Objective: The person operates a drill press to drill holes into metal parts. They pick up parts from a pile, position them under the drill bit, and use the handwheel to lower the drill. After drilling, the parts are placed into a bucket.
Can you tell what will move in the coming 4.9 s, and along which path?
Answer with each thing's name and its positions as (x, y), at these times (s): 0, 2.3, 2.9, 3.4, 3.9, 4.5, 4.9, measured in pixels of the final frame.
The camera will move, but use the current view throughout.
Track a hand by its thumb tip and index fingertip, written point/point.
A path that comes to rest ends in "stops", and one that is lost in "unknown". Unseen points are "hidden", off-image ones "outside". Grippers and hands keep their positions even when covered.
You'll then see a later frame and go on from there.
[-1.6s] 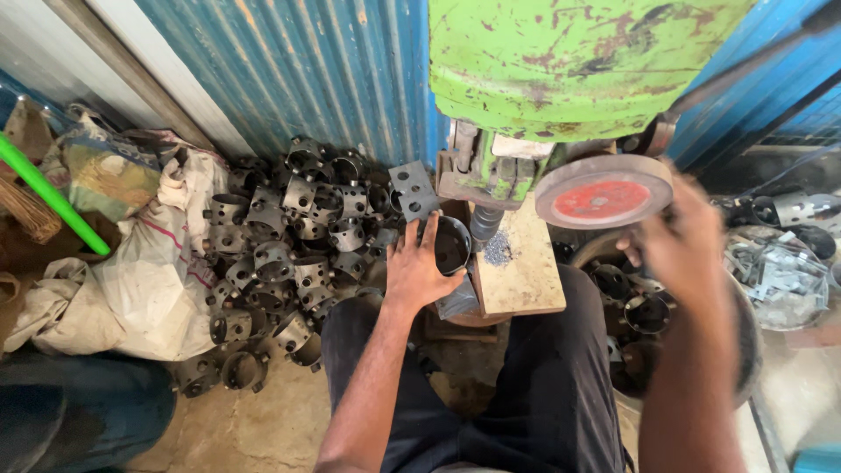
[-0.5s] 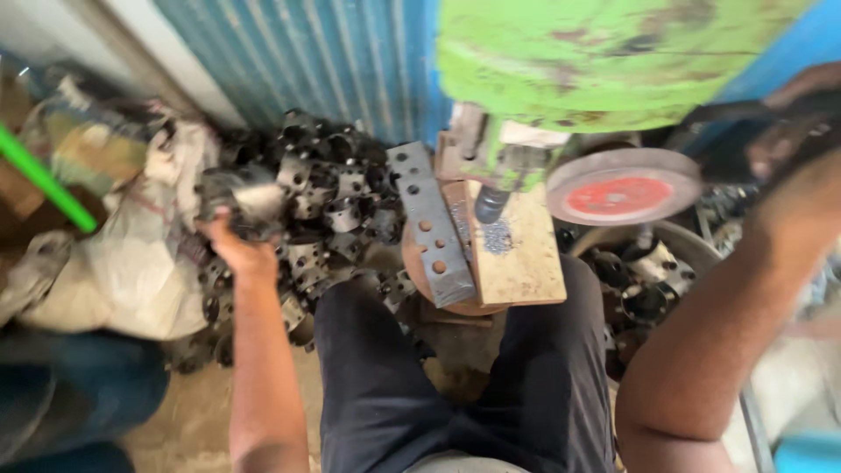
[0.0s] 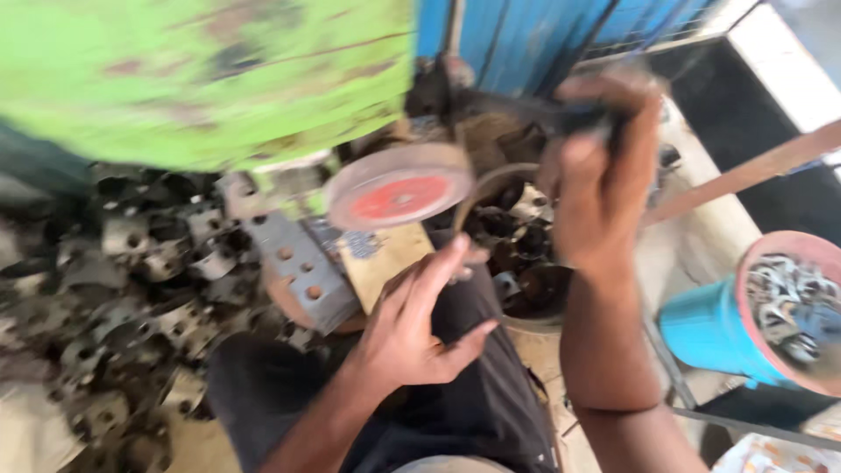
perforated metal ring: hidden (483, 149) (379, 304) (298, 287) (300, 268) (303, 263) (304, 250)
drill press feed lever with black grips: (449, 89) hidden (453, 81) (471, 75) (474, 84) (475, 74) (479, 73)
right hand: (586, 155)/(588, 101) (467, 159)/(484, 163) (406, 360)/(389, 334) (315, 329)/(279, 314) (502, 218)/(492, 183) (471, 138)/(473, 93) (463, 138)/(485, 91)

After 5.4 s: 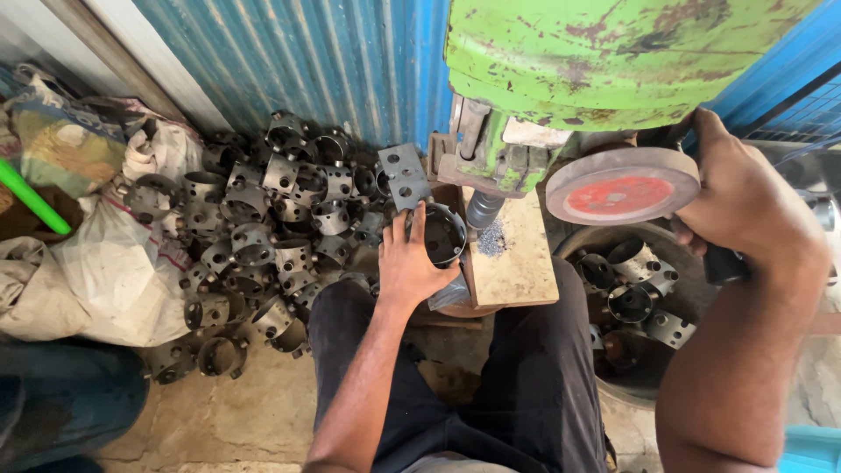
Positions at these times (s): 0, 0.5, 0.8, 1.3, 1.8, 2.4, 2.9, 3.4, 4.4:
drill press feed lever with black grips: (683, 127) (679, 126) (680, 126) (680, 130) (679, 132) (677, 135) (674, 125) (666, 124) (666, 130)
right hand: (659, 181)/(681, 138) (632, 181)/(647, 139) (649, 183)/(642, 153) (650, 188)/(657, 146) (644, 183)/(643, 153) (628, 179)/(629, 165) (630, 205)/(618, 176) (642, 200)/(622, 172) (642, 192)/(623, 173)

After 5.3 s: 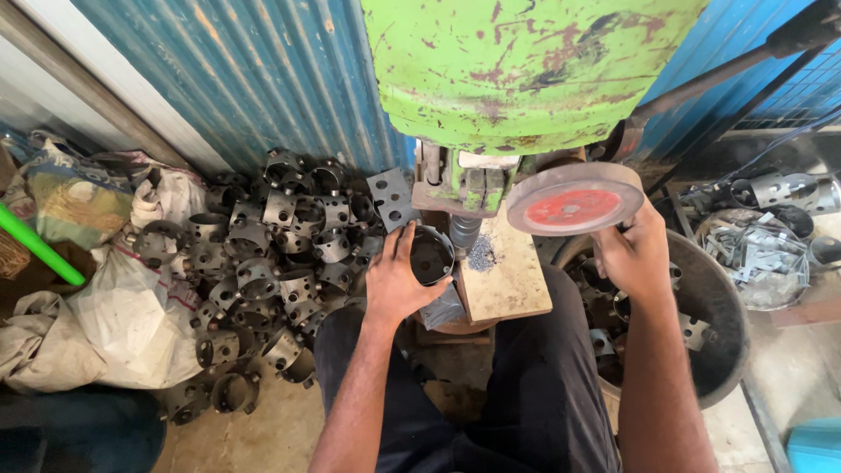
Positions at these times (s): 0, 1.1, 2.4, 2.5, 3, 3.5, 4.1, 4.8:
right hand: (593, 213)/(592, 195) (612, 195)/(593, 201) (643, 187)/(634, 113) (642, 191)/(634, 112) (647, 201)/(630, 119) (610, 194)/(607, 147) (615, 199)/(622, 146) (612, 189)/(604, 158)

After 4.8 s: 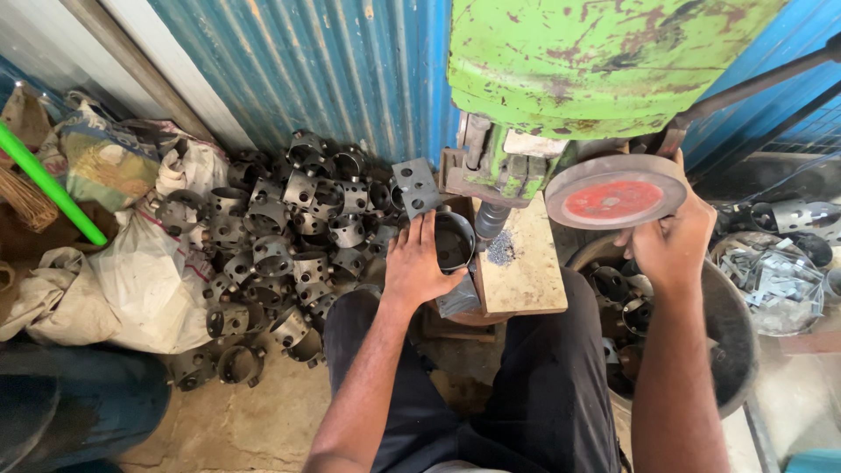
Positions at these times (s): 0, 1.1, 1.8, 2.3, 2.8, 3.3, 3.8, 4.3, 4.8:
perforated metal ring: (448, 242) (448, 240) (448, 241) (446, 240) (445, 242) (447, 259) (445, 239) stops
left hand: (460, 272)/(428, 209) (460, 271)/(428, 208) (460, 271)/(427, 208) (459, 270)/(428, 208) (458, 271)/(425, 208) (456, 276)/(417, 226) (460, 270)/(427, 205) stops
right hand: (644, 191)/(639, 160) (645, 189)/(637, 161) (657, 204)/(637, 169) (641, 201)/(645, 156) (634, 200)/(649, 145) (674, 180)/(649, 171) (670, 204)/(649, 178) (675, 205)/(654, 178) (676, 207)/(659, 192)

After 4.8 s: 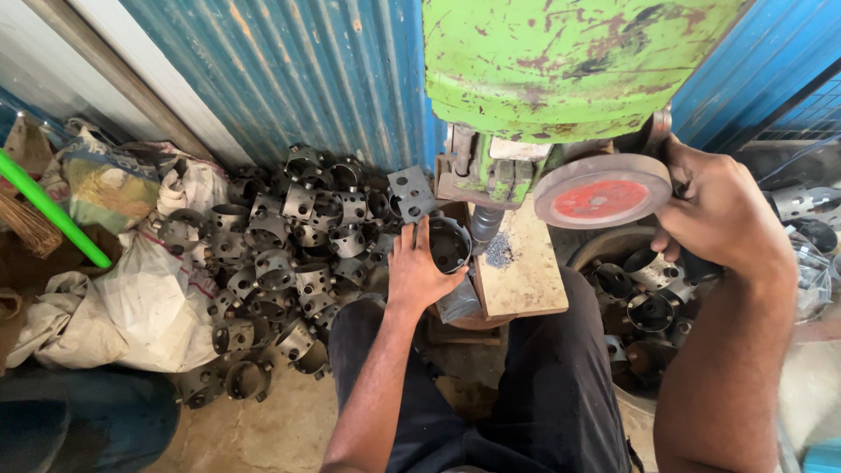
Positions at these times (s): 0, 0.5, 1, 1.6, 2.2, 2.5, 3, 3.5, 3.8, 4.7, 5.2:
right hand: (666, 201)/(648, 187) (634, 199)/(624, 163) (669, 200)/(642, 173) (632, 195)/(622, 168) (639, 197)/(619, 180) (640, 200)/(618, 179) (637, 192)/(625, 171) (629, 196)/(616, 186) (629, 191)/(616, 180) (624, 195)/(614, 191) (627, 194)/(611, 194)

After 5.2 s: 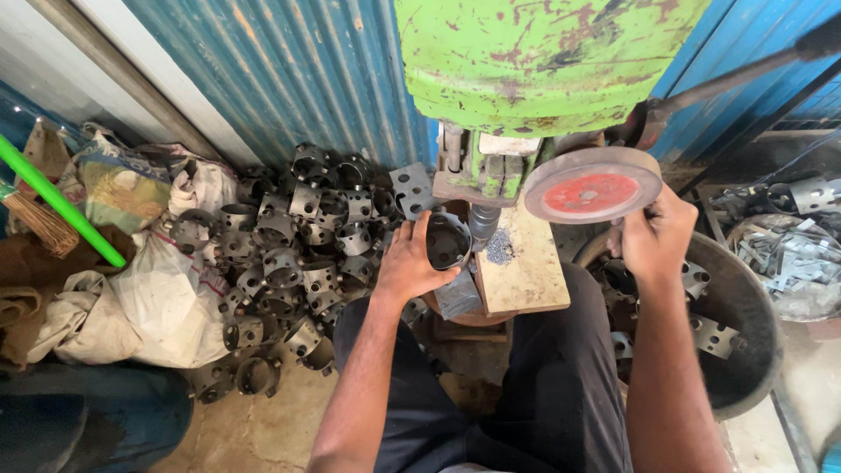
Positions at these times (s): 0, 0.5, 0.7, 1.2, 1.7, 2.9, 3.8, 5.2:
left hand: (453, 274)/(422, 210) (459, 274)/(420, 210) (470, 283)/(409, 227) (460, 272)/(412, 211) (463, 267)/(425, 210) stops
right hand: (629, 189)/(613, 189) (686, 188)/(703, 133) (709, 152)/(691, 104) (659, 174)/(649, 121) (664, 190)/(635, 131) (637, 193)/(615, 166) (644, 188)/(617, 164) (641, 190)/(621, 191)

